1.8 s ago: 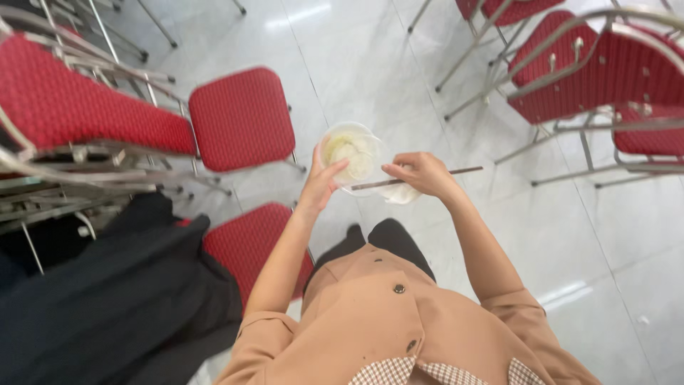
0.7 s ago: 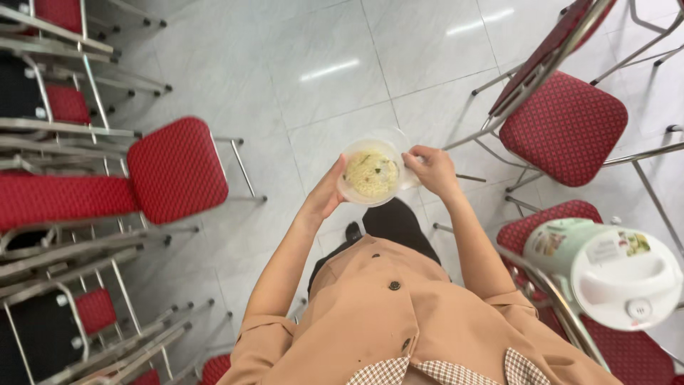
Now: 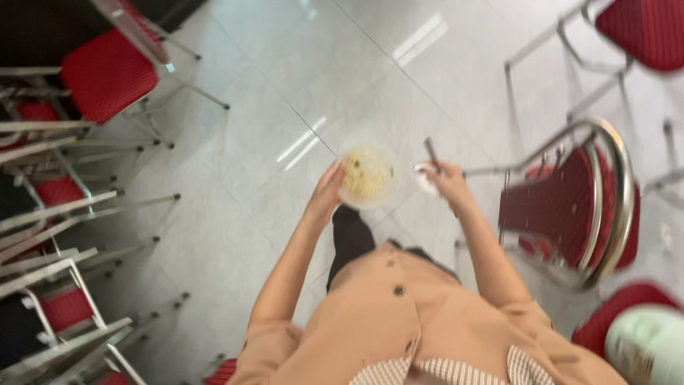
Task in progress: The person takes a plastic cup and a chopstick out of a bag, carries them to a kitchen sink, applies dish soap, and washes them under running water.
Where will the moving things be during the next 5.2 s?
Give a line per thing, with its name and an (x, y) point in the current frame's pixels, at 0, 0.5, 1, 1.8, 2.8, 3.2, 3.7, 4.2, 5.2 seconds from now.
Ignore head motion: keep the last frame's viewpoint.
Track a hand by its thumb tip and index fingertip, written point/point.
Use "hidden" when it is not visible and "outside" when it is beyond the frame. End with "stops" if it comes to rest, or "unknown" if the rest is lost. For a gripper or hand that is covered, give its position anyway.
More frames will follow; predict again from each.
clear plastic cup: (368, 176) (384, 161) outside outside outside outside outside outside outside
clear plastic lid: (369, 171) (409, 142) outside outside outside outside outside outside outside
brown chopstick: (436, 166) (436, 226) outside outside outside outside outside outside outside
crumpled white tissue: (425, 180) (410, 216) outside outside outside outside outside outside outside
left hand: (341, 166)/(351, 157) (378, 122)/(400, 128) outside outside outside outside outside outside outside
right hand: (423, 172)/(417, 167) (426, 198)/(425, 185) outside outside outside outside outside outside outside

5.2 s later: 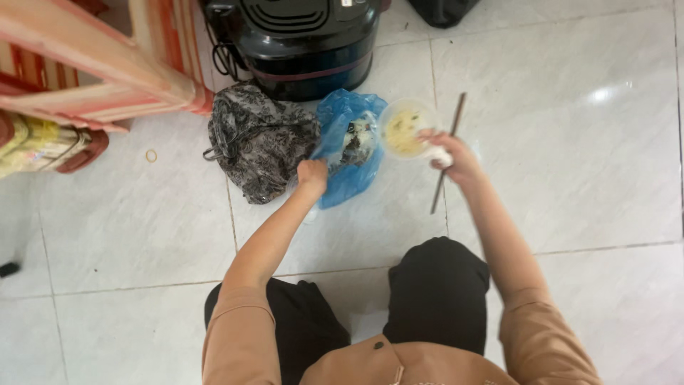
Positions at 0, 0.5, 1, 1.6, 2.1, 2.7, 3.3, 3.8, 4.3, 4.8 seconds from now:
clear plastic cup: (408, 128) (378, 125) (359, 131) (355, 134) (344, 140) (355, 137) (326, 96) outside hidden hidden
clear plastic lid: (320, 241) (333, 185) (316, 194) (313, 200) (318, 206) (316, 204) (299, 175) outside outside outside
brown chopstick: (448, 153) (410, 151) (401, 147) (389, 143) (382, 145) (385, 135) (374, 116) outside hidden hidden
crumpled white tissue: (439, 155) (395, 147) (388, 146) (377, 145) (371, 146) (378, 139) (361, 119) outside hidden hidden
blue plastic bag: (348, 147) (350, 139) (341, 145) (325, 153) (326, 163) (320, 170) (298, 176) (298, 176) (298, 176) hidden
left hand: (331, 181)/(317, 170) (340, 157)/(330, 148) (328, 164)/(309, 133) (320, 172)/(303, 136) (325, 174)/(308, 139) (321, 173)/(307, 138) (276, 139)/(280, 135) outside outside outside
right hand: (434, 141)/(424, 136) (391, 135)/(390, 137) (358, 148)/(378, 123) (361, 147)/(373, 125) (356, 151)/(368, 122) (364, 139)/(378, 115) (352, 96)/(339, 89) outside unknown

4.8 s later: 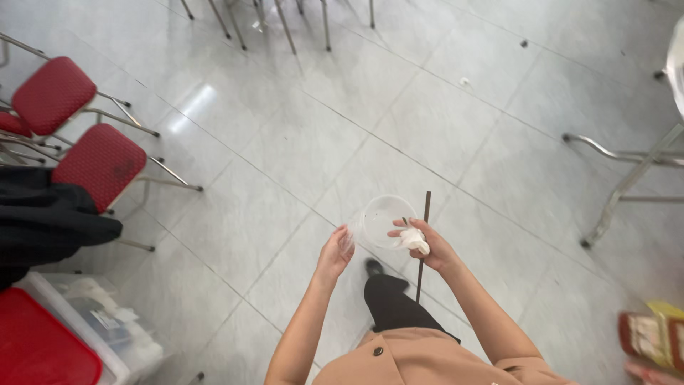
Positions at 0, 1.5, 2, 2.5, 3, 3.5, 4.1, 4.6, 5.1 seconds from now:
clear plastic cup: (389, 221) outside outside outside outside outside outside outside outside
clear plastic lid: (352, 235) outside outside outside outside outside outside hidden hidden
brown chopstick: (423, 247) outside outside outside outside outside outside outside outside
crumpled white tissue: (415, 241) outside outside outside outside outside outside outside outside
left hand: (342, 230)/(344, 227) outside outside outside outside outside outside outside outside
right hand: (414, 219)/(396, 225) outside outside outside outside outside outside outside outside

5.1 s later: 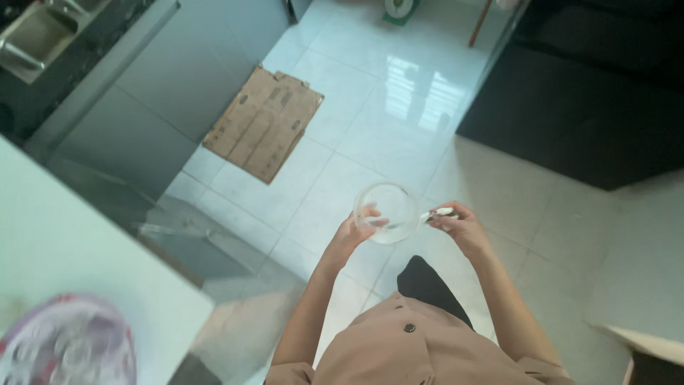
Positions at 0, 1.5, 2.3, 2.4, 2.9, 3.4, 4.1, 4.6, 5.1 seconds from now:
clear plastic cup: (386, 212) outside outside outside outside outside outside outside outside
brown chopstick: (411, 219) outside outside outside outside outside outside outside outside
crumpled white tissue: (439, 213) outside outside stops
left hand: (370, 228)/(377, 214) outside outside outside outside outside outside outside outside
right hand: (437, 215)/(437, 211) outside outside outside outside outside outside outside outside

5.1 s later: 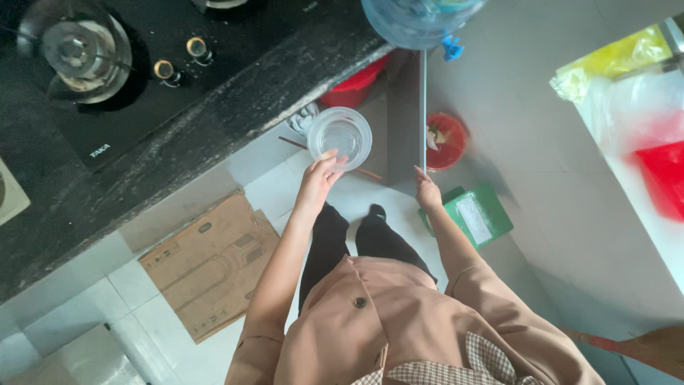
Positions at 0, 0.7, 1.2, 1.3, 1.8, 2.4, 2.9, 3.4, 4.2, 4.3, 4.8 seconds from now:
clear plastic cup: (340, 138) (329, 115) (317, 112) (318, 112) (313, 130) (298, 169) (269, 181) (170, 234) outside outside outside
clear plastic lid: (341, 143) (331, 123) (319, 119) (319, 119) (313, 136) (301, 173) (272, 185) (176, 232) outside outside outside
brown chopstick: (331, 157) (325, 139) (315, 134) (315, 134) (310, 152) (302, 187) (275, 197) (195, 237) outside outside outside
grey cabinet door: (408, 118) (431, 122) (431, 122) (431, 122) (421, 118) (370, 108) (350, 90) hidden hidden hidden hidden
left hand: (329, 161)/(336, 151) (321, 138)/(327, 131) (310, 135)/(317, 126) (310, 135)/(318, 126) (305, 151)/(314, 144) (294, 190)/(302, 179) (271, 199)/(274, 190) (181, 251)/(185, 235) outside outside outside
right hand: (420, 185)/(413, 176) (406, 152)/(407, 137) (383, 126)/(381, 113) (381, 125)/(378, 113) (444, 169)/(458, 159) (335, 155)/(338, 157) (293, 118)/(291, 109) (231, 194)/(229, 196) outside outside outside

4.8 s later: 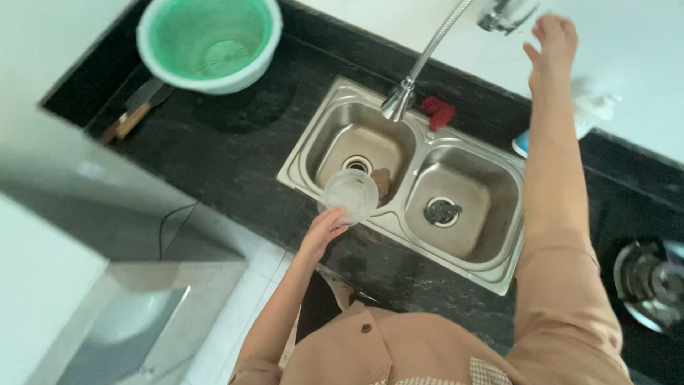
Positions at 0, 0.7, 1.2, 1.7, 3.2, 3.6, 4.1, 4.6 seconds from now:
clear plastic cup: (351, 196) (376, 165) (361, 169) (361, 160) hidden hidden (366, 159) (366, 159)
brown chopstick: (363, 246) (352, 166) (343, 164) stops
red scrubbing cloth: (436, 111) (436, 111) (436, 111) (430, 119) (368, 172) (375, 174) (378, 167) (385, 167)
chrome faucet lever: (520, 18) (520, 18) (520, 18) (520, 18) (520, 18) (520, 18) (518, 42) (503, 69)
left hand: (337, 211)/(343, 208) (373, 165)/(370, 169) (365, 179)/(351, 165) (362, 172)/(360, 151) (374, 156)/(377, 161) (379, 158)/(382, 160) (379, 151)/(384, 155) (386, 161)/(391, 160)
right hand: (547, 18)/(546, 17) (431, 121)/(434, 118) (374, 152)/(371, 147) (428, 134)/(429, 117) unknown

